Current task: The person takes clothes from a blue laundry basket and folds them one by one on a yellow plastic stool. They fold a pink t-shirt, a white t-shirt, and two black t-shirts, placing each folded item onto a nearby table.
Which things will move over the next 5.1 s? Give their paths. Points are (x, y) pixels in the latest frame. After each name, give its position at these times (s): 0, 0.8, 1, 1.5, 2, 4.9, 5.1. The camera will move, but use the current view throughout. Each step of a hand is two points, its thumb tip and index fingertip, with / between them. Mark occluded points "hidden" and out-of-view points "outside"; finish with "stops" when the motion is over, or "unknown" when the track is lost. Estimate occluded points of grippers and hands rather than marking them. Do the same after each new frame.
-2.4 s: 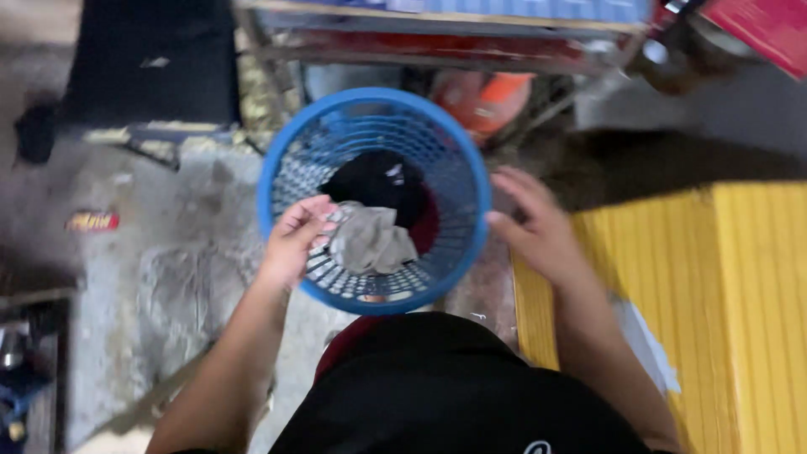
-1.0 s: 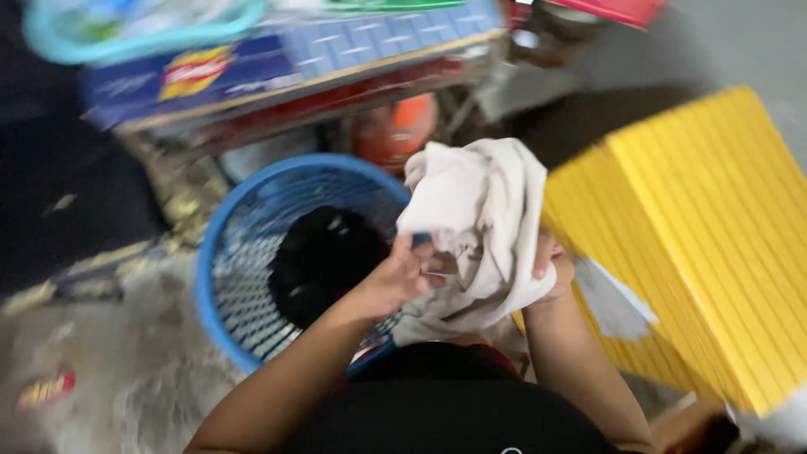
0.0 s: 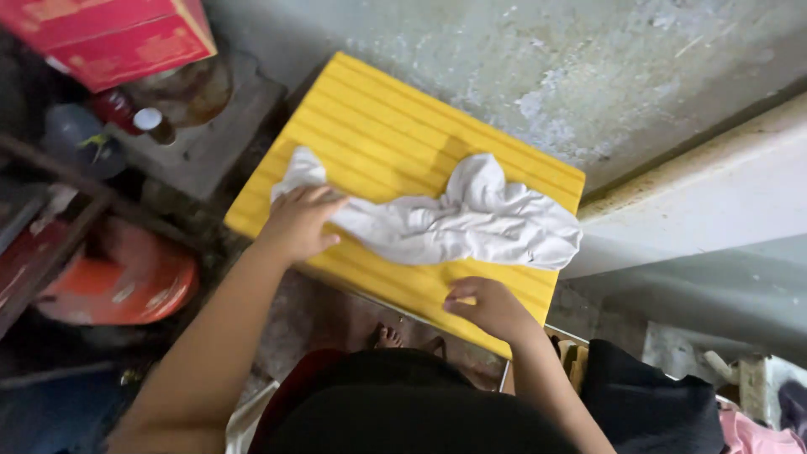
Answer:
white t-shirt: (435, 224) (415, 217) (418, 223) (452, 219) (508, 160) (538, 62) (465, 111)
left hand: (329, 222)/(348, 189) (367, 206)/(362, 203) (376, 215)/(377, 209) (379, 232)/(402, 207) (322, 11)/(322, 8) unknown
right hand: (449, 305)/(455, 287) (445, 230)/(456, 232) (455, 192)/(453, 185) (655, 137)/(638, 135) unknown

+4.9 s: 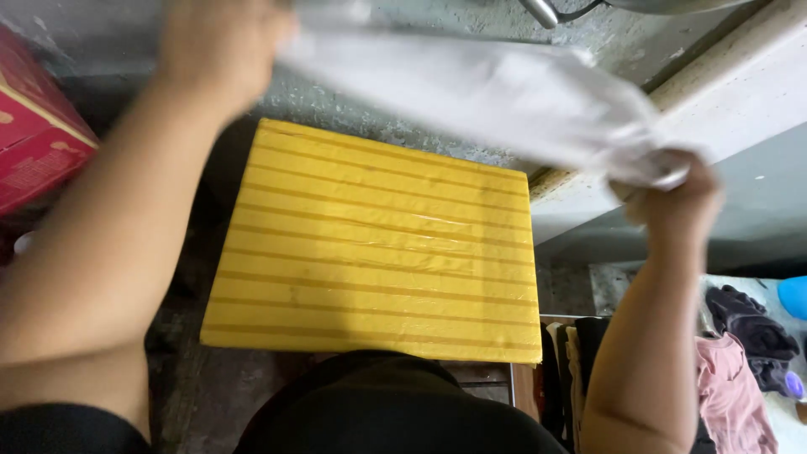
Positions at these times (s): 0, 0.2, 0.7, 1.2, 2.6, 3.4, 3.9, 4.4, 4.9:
white t-shirt: (479, 98) (427, 164) (399, 209) (387, 242) (388, 217) (386, 264) (372, 251) (400, 243) (391, 245)
right hand: (647, 164)/(656, 157) (571, 231)/(579, 224) (557, 302)/(561, 286) (546, 392)/(534, 386) (546, 251)/(542, 263) (568, 270)/(573, 264) (526, 226)/(530, 215) (582, 258)/(587, 247) (551, 269)/(539, 250)

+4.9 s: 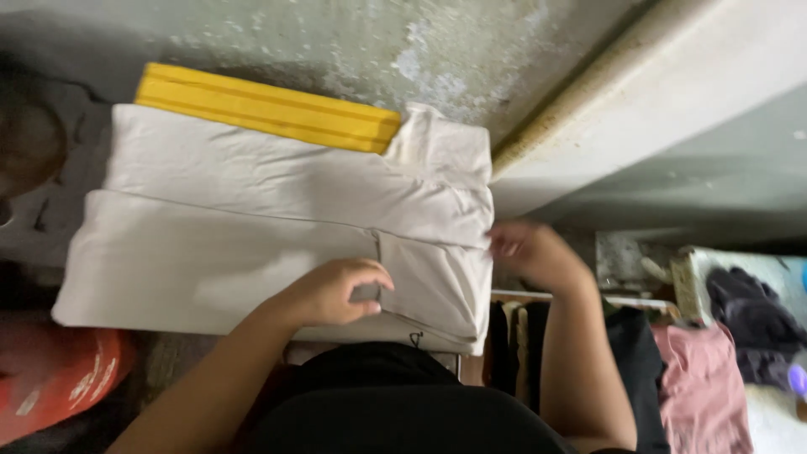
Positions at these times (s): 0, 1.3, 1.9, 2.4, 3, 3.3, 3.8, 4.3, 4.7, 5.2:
white t-shirt: (290, 227) (280, 238) (277, 282) (271, 276) (284, 278) (280, 276) (282, 270) (290, 287) (296, 276) (287, 280)
left hand: (376, 314)/(388, 291) (202, 145)/(217, 123) (130, 260)/(170, 243) (370, 354)/(411, 315) (405, 258)/(403, 237) (419, 289)/(428, 255) (422, 296)/(425, 253) (277, 217)/(271, 204) (142, 190)/(132, 189) (140, 193)/(154, 184)
right hand: (494, 262)/(485, 238) (471, 177)/(463, 171) (435, 364)/(429, 345) (451, 351)/(456, 342) (480, 259)/(495, 237) (497, 237)/(498, 238) (497, 242)/(502, 242) (479, 259)/(493, 247) (410, 258)/(440, 236) (414, 261)/(443, 244)

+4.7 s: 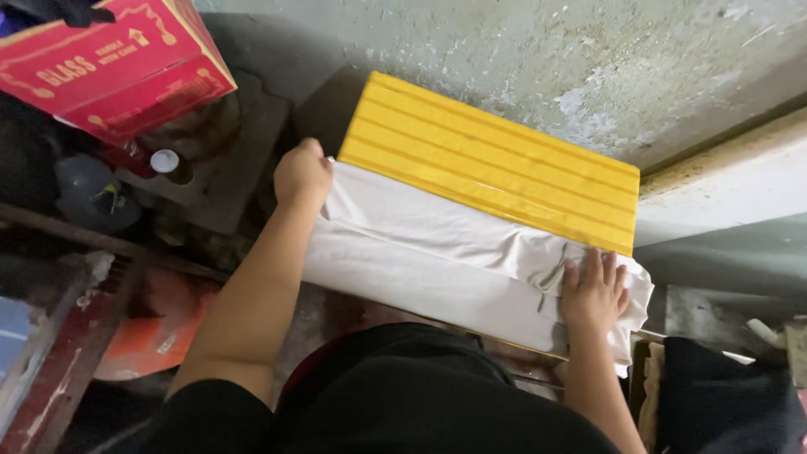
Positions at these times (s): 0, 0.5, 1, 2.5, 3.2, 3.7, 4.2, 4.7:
white t-shirt: (460, 262) (451, 265) (453, 263) (503, 266) (560, 278) (573, 290) (570, 283) (543, 235)
left hand: (328, 160)/(319, 158) (328, 162)/(336, 157) (339, 205)/(318, 206) (456, 241)/(445, 206) (499, 263)/(504, 183) (547, 301)/(548, 268) (549, 277)/(555, 250) (552, 220)/(588, 188)
right hand: (568, 263)/(596, 247) (571, 266)/(598, 254) (568, 266)/(594, 254) (578, 278)/(613, 249) (526, 249)/(510, 222) (621, 297)/(635, 274) (608, 309)/(616, 279) (544, 256)/(547, 237)

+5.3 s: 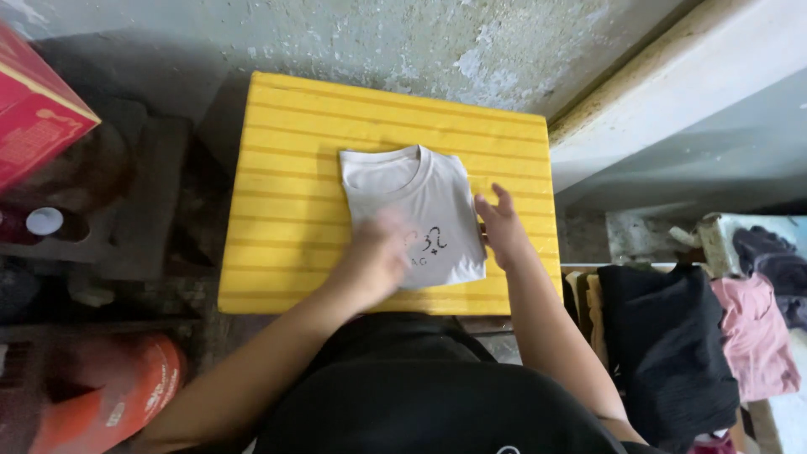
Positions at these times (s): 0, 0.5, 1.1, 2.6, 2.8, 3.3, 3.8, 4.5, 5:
white t-shirt: (414, 214) (442, 240) (702, 369) outside (728, 400) stops
left hand: (403, 260)/(413, 237) (422, 261)/(431, 229) (605, 386)/(627, 319) (763, 337)/(752, 318) (628, 299)/(622, 278) outside outside outside outside
right hand: (477, 197)/(477, 192) (485, 246)/(484, 221) (697, 383)/(703, 352) (746, 354)/(770, 342) (747, 323)/(777, 312) (292, 424)/(269, 395) outside outside (89, 397)/(82, 408)

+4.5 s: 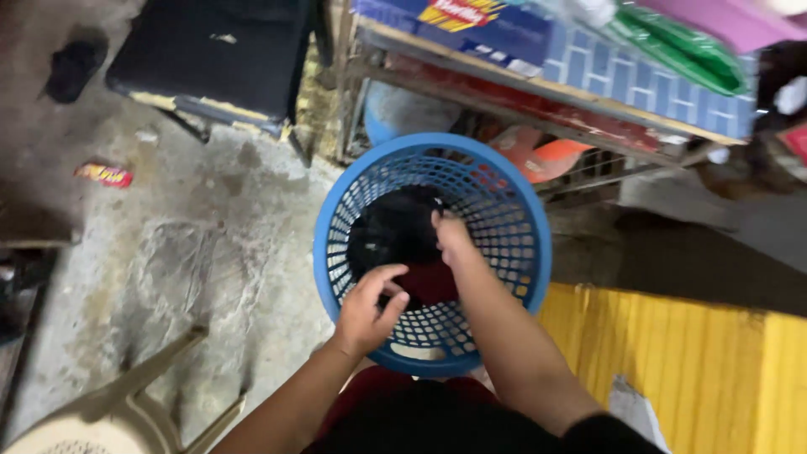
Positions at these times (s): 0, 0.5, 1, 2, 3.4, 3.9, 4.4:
black t-shirt: (401, 227) (615, 365) outside outside outside outside outside
left hand: (406, 298)/(400, 266) (495, 281)/(528, 248) (765, 318)/outside outside outside outside outside
right hand: (435, 213)/(441, 209) outside outside outside outside outside outside

